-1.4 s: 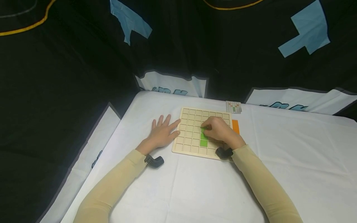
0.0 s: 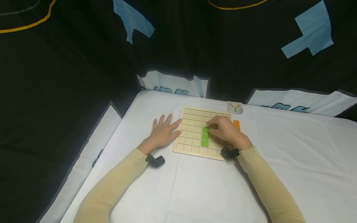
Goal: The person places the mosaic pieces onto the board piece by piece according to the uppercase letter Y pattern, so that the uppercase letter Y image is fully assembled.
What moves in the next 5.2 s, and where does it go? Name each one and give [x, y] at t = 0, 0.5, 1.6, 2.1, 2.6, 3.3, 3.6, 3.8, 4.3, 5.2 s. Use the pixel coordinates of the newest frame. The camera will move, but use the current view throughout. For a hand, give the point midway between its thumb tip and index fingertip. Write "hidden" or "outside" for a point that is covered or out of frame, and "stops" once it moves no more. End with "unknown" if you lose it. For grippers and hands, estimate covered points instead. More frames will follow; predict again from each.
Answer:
right hand: [203, 127] [216, 127] [235, 137] [232, 138] stops

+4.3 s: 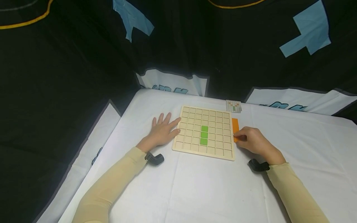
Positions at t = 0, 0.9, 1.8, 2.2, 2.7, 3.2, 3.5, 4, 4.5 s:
orange square tile: [236, 139] [236, 137] [225, 129] [214, 124] [207, 121] [199, 121] stops
right hand: [231, 139] [231, 137] [219, 129] [210, 125] [201, 121] [194, 121] stops

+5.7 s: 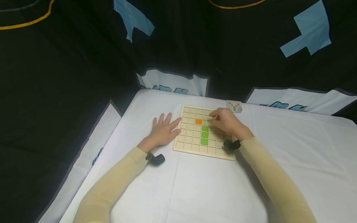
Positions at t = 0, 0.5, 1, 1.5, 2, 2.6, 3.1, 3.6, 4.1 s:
right hand: [206, 118] [228, 124] [232, 129] [232, 130] [232, 131] [232, 131] [231, 133] stops

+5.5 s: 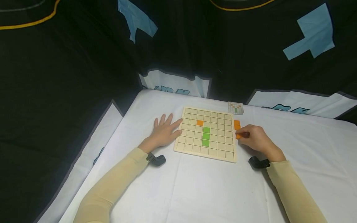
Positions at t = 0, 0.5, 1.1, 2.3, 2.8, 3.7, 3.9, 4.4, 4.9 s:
orange square tile: [238, 136] [238, 133] [224, 124] [194, 116] stops
right hand: [233, 136] [233, 133] [218, 123] [190, 116] [189, 117] [189, 118] [189, 117] [191, 117] [205, 117]

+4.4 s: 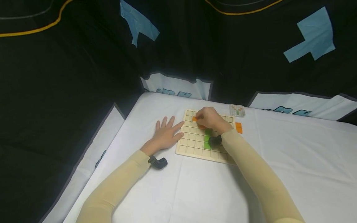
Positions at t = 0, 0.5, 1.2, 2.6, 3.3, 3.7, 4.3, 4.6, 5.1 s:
right hand: [193, 119] [206, 119] [228, 123] [231, 128] [233, 131] [233, 132] [233, 132] [233, 132] [231, 130]

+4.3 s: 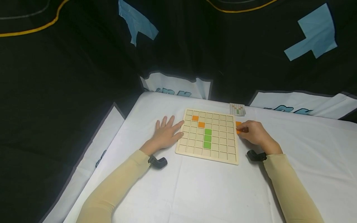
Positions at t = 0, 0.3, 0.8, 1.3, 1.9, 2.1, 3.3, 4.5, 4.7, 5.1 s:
orange square tile: [239, 132] [239, 132] [237, 130] [229, 127] [219, 123] [217, 123] [215, 127] stops
right hand: [233, 131] [233, 132] [231, 129] [223, 126] [213, 123] [211, 122] [210, 126] [211, 125] [212, 124] [217, 124]

